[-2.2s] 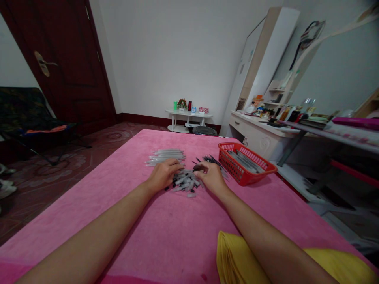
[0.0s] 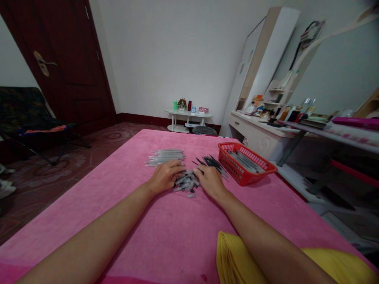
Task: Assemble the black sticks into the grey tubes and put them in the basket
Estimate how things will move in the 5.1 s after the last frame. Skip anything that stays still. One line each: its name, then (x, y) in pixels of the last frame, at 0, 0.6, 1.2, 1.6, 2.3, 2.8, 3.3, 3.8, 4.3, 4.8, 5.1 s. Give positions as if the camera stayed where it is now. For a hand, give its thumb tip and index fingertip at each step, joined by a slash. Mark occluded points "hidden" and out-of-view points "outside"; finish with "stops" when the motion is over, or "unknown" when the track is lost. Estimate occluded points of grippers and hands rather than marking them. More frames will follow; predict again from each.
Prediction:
grey pen tube: (183, 170) (182, 170) (183, 170) (182, 170) (175, 162) (165, 154) (170, 157) (173, 160) (179, 162) (184, 160) (218, 148)
left hand: (180, 174)/(187, 170) (180, 173)/(187, 170) (180, 173)/(187, 170) (180, 173)/(187, 170) (176, 164)/(179, 162) (170, 153)/(167, 153) (174, 155)/(171, 155) (177, 156)/(174, 157) (181, 161)/(178, 160) (180, 155)/(182, 157) (160, 151)/(163, 154)
right hand: (195, 170)/(196, 176) (194, 170)/(196, 176) (193, 171)/(195, 174) (194, 171)/(196, 176) (195, 173)/(195, 176) (194, 182)/(191, 179) (196, 170)/(194, 169) (196, 169)/(195, 168) (199, 169)/(195, 170) (193, 170)/(199, 178) (221, 152)/(219, 155)

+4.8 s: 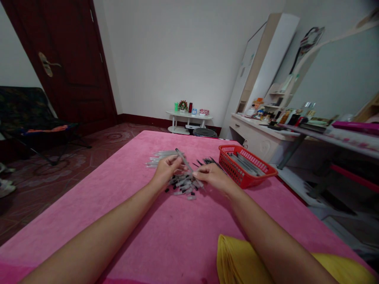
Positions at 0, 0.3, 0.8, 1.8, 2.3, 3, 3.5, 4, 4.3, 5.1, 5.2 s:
grey pen tube: (185, 163) (219, 150) (251, 157) hidden hidden hidden hidden hidden hidden hidden hidden
black ink refill stick: hidden hidden hidden hidden hidden hidden (209, 169) (201, 160) (200, 165) stops
left hand: (181, 158)/(183, 159) (161, 152)/(164, 155) (164, 155)/(165, 158) (167, 168)/(169, 165) (168, 169)/(170, 167) (168, 169)/(170, 167) (168, 170)/(171, 169) (168, 171)/(173, 170) (167, 168)/(171, 166) stops
right hand: (194, 172)/(200, 181) (221, 154)/(220, 158) (245, 150)/(247, 155) (201, 183)/(198, 180) (197, 183)/(198, 181) (215, 174)/(215, 172) (218, 176)/(218, 175) (216, 166)/(216, 166) (214, 168)/(213, 167) (217, 169)/(215, 168) (217, 169)/(215, 168)

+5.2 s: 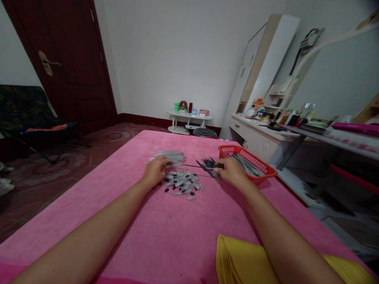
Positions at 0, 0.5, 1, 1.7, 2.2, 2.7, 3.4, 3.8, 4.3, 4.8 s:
grey pen tube: (166, 163) (169, 164) (175, 167) (164, 155) (166, 157) (169, 162) (175, 167) (178, 168) (180, 170) (181, 170)
black ink refill stick: (198, 166) (196, 164) (186, 167) hidden hidden hidden hidden hidden hidden hidden
left hand: (168, 166)/(173, 164) (170, 164)/(173, 164) (175, 168)/(182, 165) (165, 157)/(167, 154) (167, 159)/(170, 155) (171, 163)/(174, 160) (176, 170)/(182, 167) (178, 171)/(183, 169) (179, 173)/(185, 170) (180, 174)/(185, 171)
right hand: (217, 169)/(214, 168) (214, 163)/(213, 163) (203, 167)/(203, 166) (195, 187)/(193, 186) (191, 192)/(192, 190) (192, 182)/(192, 183) (200, 168)/(201, 168) (197, 171)/(196, 169) (198, 174)/(194, 171) (198, 173)/(194, 173)

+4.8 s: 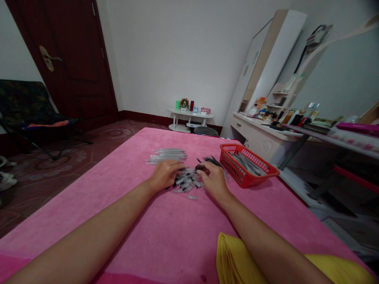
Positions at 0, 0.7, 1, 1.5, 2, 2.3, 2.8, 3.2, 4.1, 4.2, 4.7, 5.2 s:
grey pen tube: (182, 168) (184, 168) (184, 168) (184, 169) (184, 170) (184, 170) (185, 170) (184, 170) (172, 154) (172, 156) (175, 156) (179, 157)
translucent pen cap: (192, 197) (192, 197) (192, 197) (192, 197) (192, 197) (192, 197) (192, 197) (192, 197) (198, 169) stops
left hand: (181, 172)/(186, 168) (184, 172)/(189, 169) (184, 171)/(188, 168) (183, 172)/(188, 170) (183, 173)/(188, 171) (183, 173)/(188, 171) (182, 173)/(188, 172) (182, 173)/(188, 172) (176, 154)/(172, 153) (177, 154)/(173, 153) (178, 154)/(173, 153) (181, 155)/(176, 154)
right hand: (199, 171)/(195, 171) (201, 168)/(198, 168) (199, 168)/(200, 169) (199, 169)/(199, 171) (198, 169)/(200, 173) (198, 169)/(200, 174) (199, 170)/(200, 176) (198, 169)/(199, 175) (195, 170)/(193, 167) (198, 165)/(201, 165) (197, 165)/(201, 165) (197, 167)/(197, 166)

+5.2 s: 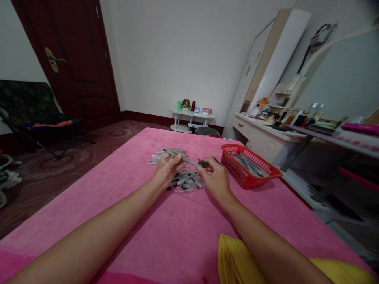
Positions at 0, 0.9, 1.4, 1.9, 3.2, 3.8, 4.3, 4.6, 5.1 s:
grey pen tube: (180, 158) (186, 163) (192, 172) (205, 165) (265, 150) (262, 152) (257, 152) hidden hidden
translucent pen cap: (200, 167) (200, 169) (199, 184) (193, 179) hidden hidden hidden hidden hidden
left hand: (183, 156)/(177, 155) (187, 160)/(180, 158) (188, 158)/(187, 161) (190, 161)/(196, 166) (174, 156)/(175, 157) (176, 157)/(177, 159) (187, 176)/(189, 171) (186, 175)/(189, 172) (188, 178)/(190, 172)
right hand: (198, 168)/(199, 167) (199, 169)/(203, 170) (202, 157)/(198, 166) (216, 154)/(217, 157) (268, 142)/(268, 139) (265, 143)/(264, 141) (260, 146)/(255, 144) (243, 160)/(234, 153) (242, 155)/(237, 155)

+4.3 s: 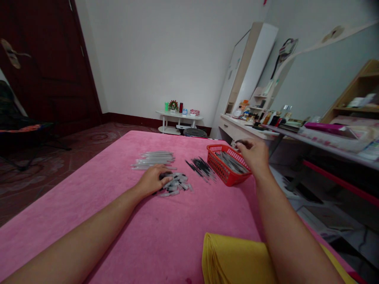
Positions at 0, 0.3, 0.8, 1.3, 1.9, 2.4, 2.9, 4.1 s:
grey pen tube: hidden hidden hidden hidden hidden (155, 166) (169, 170) (163, 166)
left hand: (172, 178)/(175, 174) (172, 178)/(174, 174) (173, 180)/(175, 174) (173, 179)/(176, 174) (152, 169)/(157, 166) (154, 166)/(158, 164) (162, 169)/(166, 168) (158, 168)/(164, 165)
right hand: (239, 145)/(235, 144) (225, 159)/(218, 153) (224, 154)/(220, 154) (178, 191)/(178, 184) (178, 189)/(178, 184) (174, 192)/(172, 189) (185, 171)/(184, 167) (203, 172)/(203, 171)

